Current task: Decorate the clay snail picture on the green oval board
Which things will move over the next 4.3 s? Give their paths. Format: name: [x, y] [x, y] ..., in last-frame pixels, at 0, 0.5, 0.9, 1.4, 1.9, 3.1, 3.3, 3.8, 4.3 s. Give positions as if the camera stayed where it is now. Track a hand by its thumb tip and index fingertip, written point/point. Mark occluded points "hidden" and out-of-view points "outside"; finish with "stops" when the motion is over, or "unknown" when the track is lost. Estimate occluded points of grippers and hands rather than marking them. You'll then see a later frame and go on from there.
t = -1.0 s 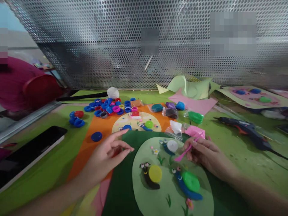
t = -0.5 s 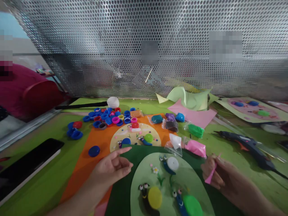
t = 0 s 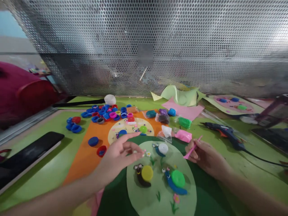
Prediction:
pink plastic sculpting tool: [193, 148] [188, 151] [186, 151] [185, 149] [187, 151] stops
left hand: [144, 152]/[139, 135] [143, 150]/[141, 136] [144, 151]/[142, 137] [154, 173]/[152, 146] [166, 204]/[159, 156] [164, 185]/[163, 162] [169, 207]/[164, 171] outside/[173, 195] unknown
right hand: [195, 140]/[194, 151] [191, 142]/[187, 151] [189, 139]/[186, 148] [189, 140]/[185, 147] [189, 143]/[185, 150] [192, 144]/[186, 151] [192, 144]/[186, 151] [191, 145]/[186, 152] [191, 147]/[185, 153]

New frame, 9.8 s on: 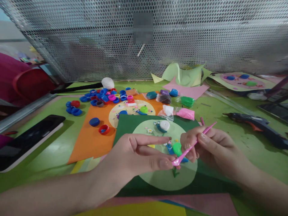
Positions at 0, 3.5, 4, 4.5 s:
pink plastic sculpting tool: [194, 143] hidden hidden [206, 176]
left hand: [171, 161]/[168, 139] [163, 182]/[174, 184] [160, 191]/[173, 194] [146, 167]/[168, 149]

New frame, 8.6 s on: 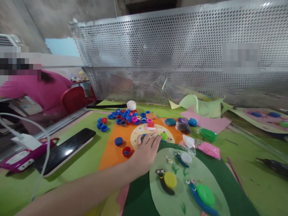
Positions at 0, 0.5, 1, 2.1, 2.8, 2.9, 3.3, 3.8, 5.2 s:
pink plastic sculpting tool: hidden hidden [249, 166] [231, 206] stops
bag of pink clay: [209, 149] [209, 149] [209, 149] [183, 147] [179, 153] [179, 152] [177, 151] [172, 145] [189, 148]
left hand: [148, 150]/[160, 137] [155, 151]/[159, 138] [157, 151]/[159, 138] [161, 153]/[169, 148] [161, 151]/[165, 141] [162, 150]/[163, 135] [170, 153]/[168, 156] [177, 151]/[168, 157] [172, 153]/[171, 140]

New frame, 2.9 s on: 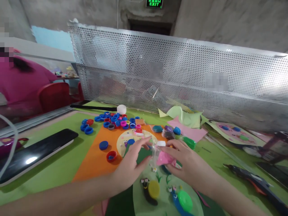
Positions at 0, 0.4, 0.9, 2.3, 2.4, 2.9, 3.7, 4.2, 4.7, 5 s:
bag of pink clay: [164, 158] [162, 157] [158, 151] [173, 153] [173, 154] [172, 158] [183, 148] [186, 161] [187, 157] [187, 157]
left hand: [149, 156]/[151, 141] [156, 158]/[153, 161] [162, 156]/[154, 162] [157, 156]/[158, 144] [159, 159]/[159, 131] [161, 160]/[146, 117] [155, 149]/[148, 127] [162, 167]/[160, 151] [167, 171]/[161, 150] [154, 161]/[158, 147]
right hand: [169, 163]/[157, 151] [170, 161]/[157, 149] [159, 162]/[165, 166] [169, 157]/[166, 144] [170, 157]/[166, 144] [169, 162]/[163, 153] [180, 149]/[180, 142] [184, 160]/[179, 148] [168, 177]/[164, 177] [189, 173]/[185, 175]

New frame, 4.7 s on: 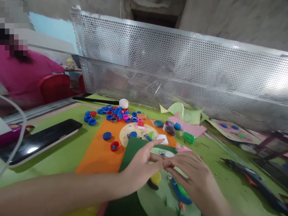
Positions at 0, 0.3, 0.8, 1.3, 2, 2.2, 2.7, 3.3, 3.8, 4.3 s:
left hand: [169, 159]/[163, 141] [157, 150]/[160, 138] [149, 151]/[156, 152] [149, 151]/[154, 154] [150, 151]/[154, 153] [150, 150]/[154, 152] [150, 144]/[151, 139] [151, 146]/[152, 141] stops
right hand: [170, 164]/[166, 164] [190, 161]/[186, 163] [188, 161]/[183, 162] [186, 161]/[178, 162] [181, 160]/[180, 163] [181, 159]/[178, 161] [187, 163]/[183, 166] [200, 173]/[181, 161] [199, 172]/[181, 159] [208, 181]/[187, 153]

